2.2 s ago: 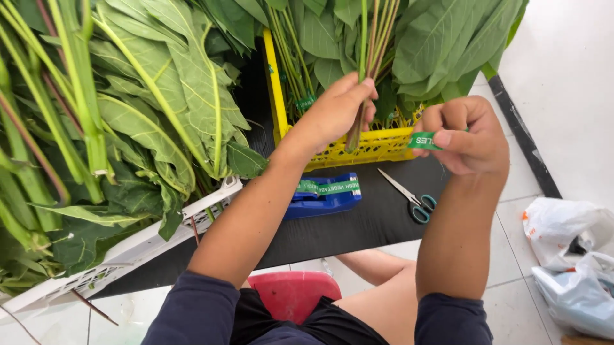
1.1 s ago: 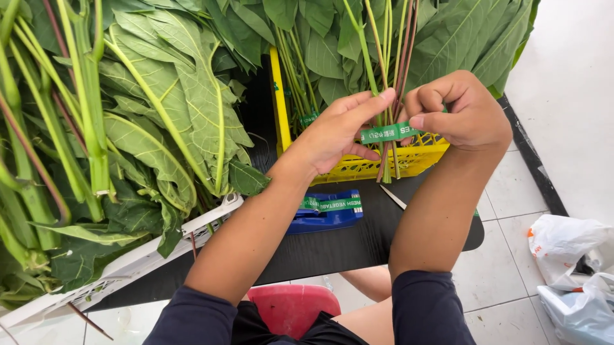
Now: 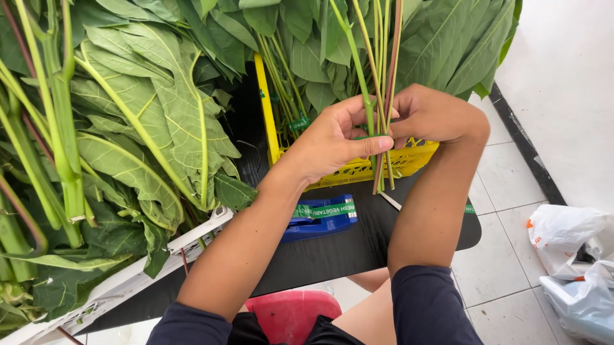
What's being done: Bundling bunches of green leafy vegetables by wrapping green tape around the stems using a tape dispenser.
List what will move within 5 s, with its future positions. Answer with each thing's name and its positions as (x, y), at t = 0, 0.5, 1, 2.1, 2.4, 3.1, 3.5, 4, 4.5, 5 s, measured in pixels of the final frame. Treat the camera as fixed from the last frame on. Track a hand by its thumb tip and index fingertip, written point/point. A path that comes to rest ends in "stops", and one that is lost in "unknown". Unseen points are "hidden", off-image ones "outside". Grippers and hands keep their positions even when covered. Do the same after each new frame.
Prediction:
leafy bunch with thin red and green stems: (380, 77) (382, 79) (396, 87) (412, 88) (412, 87) (397, 77) (405, 64) (391, 65) (379, 69) (369, 64)
strip of green printed tape: (380, 135) (379, 138) (393, 150) (409, 151) (409, 149) (392, 137) (390, 124) (388, 126) (383, 130) (379, 127)
left hand: (394, 144)/(396, 106) (396, 148)/(400, 103) (394, 137)/(396, 134) (401, 152)/(395, 153) (401, 149)/(393, 155) (379, 141)/(369, 150) (377, 133)/(363, 144) (380, 131)/(365, 145) (380, 130)/(363, 144) (377, 124)/(361, 141)
right hand: (376, 139)/(384, 139) (401, 71)/(375, 69) (388, 33)/(355, 43) (406, 34)/(370, 39) (405, 29)/(370, 38) (393, 28)/(362, 32) (436, 17)/(383, 20) (389, 32)/(381, 3) (368, 47)/(377, 46) (361, 41)/outside

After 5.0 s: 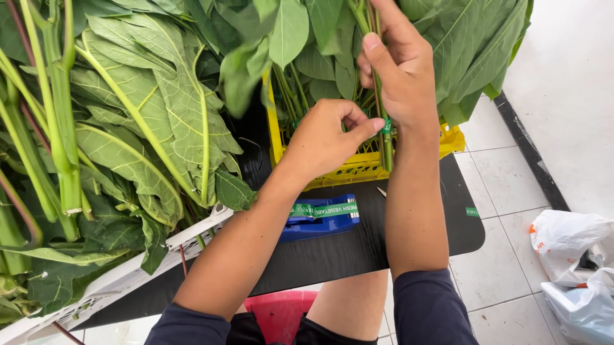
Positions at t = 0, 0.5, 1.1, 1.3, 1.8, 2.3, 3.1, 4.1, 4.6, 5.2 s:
leafy bunch with thin red and green stems: (376, 59) (379, 54) (396, 57) (394, 57) (284, 55) (285, 62) (302, 55) (314, 76) stops
strip of green printed tape: (385, 125) (377, 121) (363, 111) hidden hidden hidden hidden (306, 107) stops
teal-handled scissors: (382, 192) (382, 192) (382, 192) (382, 192) (382, 192) (382, 192) (382, 192) (382, 192) (441, 259) (462, 286)
left hand: (383, 122)/(366, 139) (370, 119)/(370, 129) (361, 114)/(346, 137) (356, 121)/(348, 140) (320, 103)/(292, 69) (323, 112)/(292, 82) (322, 93)/(310, 89) (315, 246)/(284, 202) (297, 237)/(273, 197) (297, 234)/(275, 194)
right hand: (368, 35)/outside (361, 35)/(396, 11) (391, 21)/(419, 17) (395, 35)/(413, 30) (338, 54)/(335, 27) (455, 60)/(463, 67) (457, 142)/(456, 119) (432, 192)/(470, 183) (425, 255)/(444, 229) (395, 230)/(400, 219)

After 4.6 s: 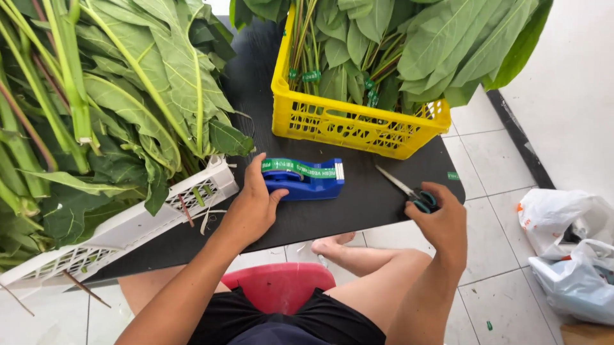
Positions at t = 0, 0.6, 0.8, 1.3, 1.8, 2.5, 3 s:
teal-handled scissors: (411, 193) (427, 201) stops
left hand: (285, 188)/(262, 154) (285, 185)/(264, 150) (284, 186)/(265, 150) (285, 181)/(266, 145) (286, 181)/(278, 140) (291, 179)/(272, 137) (243, 286)/(254, 250)
right hand: (405, 207)/(422, 184) (373, 177)/(378, 167) (320, 168)/(312, 165) (322, 158)/(327, 169) (348, 168)/(349, 178) (369, 165)/(357, 160) (341, 136)/(341, 135)

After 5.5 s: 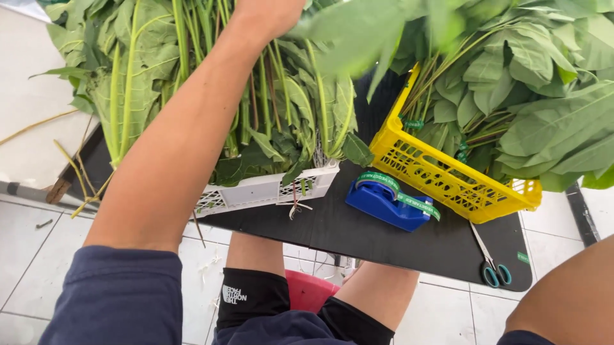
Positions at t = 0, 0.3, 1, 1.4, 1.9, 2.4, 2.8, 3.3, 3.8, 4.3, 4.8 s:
leafy bunch with thick green stems: (441, 24) outside (432, 78) (453, 80) (444, 78) outside (490, 112) (466, 132) (460, 139) (459, 126) (453, 119)
single green leafy stalk: hidden hidden (380, 65) (371, 48) (353, 43) (274, 38) (219, 35) (208, 75) (208, 75) hidden hidden
right hand: outside/(613, 99) (601, 73)/outside (406, 71)/(430, 58) (416, 92)/(457, 54) (415, 112)/(435, 69) (598, 104)/(610, 53) (454, 135)/(463, 116) (440, 145)/(440, 138) (445, 144)/(436, 133) (464, 170)/(451, 191) (440, 203)/(438, 214)

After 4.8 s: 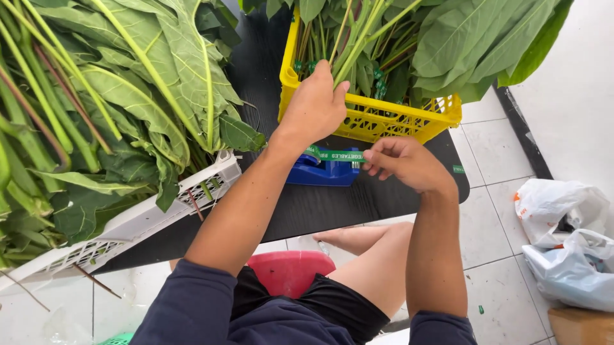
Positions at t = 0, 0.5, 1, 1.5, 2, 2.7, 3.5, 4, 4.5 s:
leafy bunch with thick green stems: (349, 50) (343, 55) (344, 56) (342, 60) (342, 61) (344, 66) stops
strip of green printed tape: (350, 156) (390, 155) (396, 160) (386, 167) (388, 166) (380, 150) (385, 153) (405, 157) (396, 162)
left hand: (346, 85)/(335, 89) (342, 86)/(329, 80) (341, 85)/(327, 74) (341, 86)/(329, 79) (340, 87)/(330, 81) (343, 91)/(330, 91) stops
right hand: (364, 153)/(366, 165) (427, 150)/(429, 158) (434, 154)/(440, 167) (398, 168)/(427, 177) (402, 169)/(428, 178) (367, 152)/(384, 147) (392, 143)/(399, 147) (432, 147)/(444, 158) (400, 157)/(413, 161)

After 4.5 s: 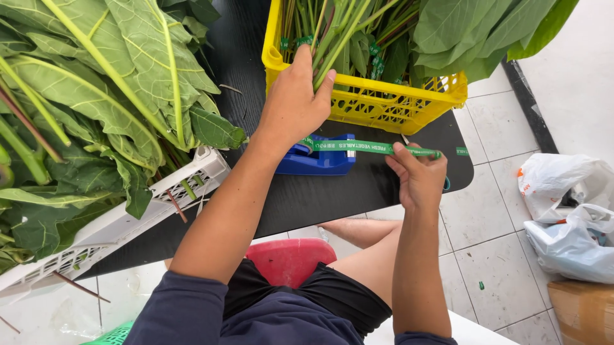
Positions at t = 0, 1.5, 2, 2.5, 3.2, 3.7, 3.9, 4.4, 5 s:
leafy bunch with thick green stems: (334, 43) (333, 41) (335, 27) (337, 32) (336, 33) (335, 35) (338, 36) (343, 40) (345, 46)
strip of green printed tape: (395, 149) (455, 141) (417, 63) (351, 71) (355, 79) (341, 85) (333, 83) (323, 84) (328, 90)
left hand: (334, 73)/(320, 74) (332, 70)/(318, 76) (331, 76)/(323, 74) (299, 59)/(335, 92) (300, 60)/(325, 86) (293, 56)/(316, 68) (304, 69)/(313, 62) (318, 84)/(320, 90) (322, 85)/(331, 94)
right hand: (399, 143)/(413, 147) (442, 132)/(484, 131) (405, 71)/(465, 42) (352, 76)/(395, 67) (416, 75)/(404, 84) (378, 102)/(375, 109) (358, 97)/(358, 104) (332, 95)/(333, 99) (342, 107)/(344, 111)

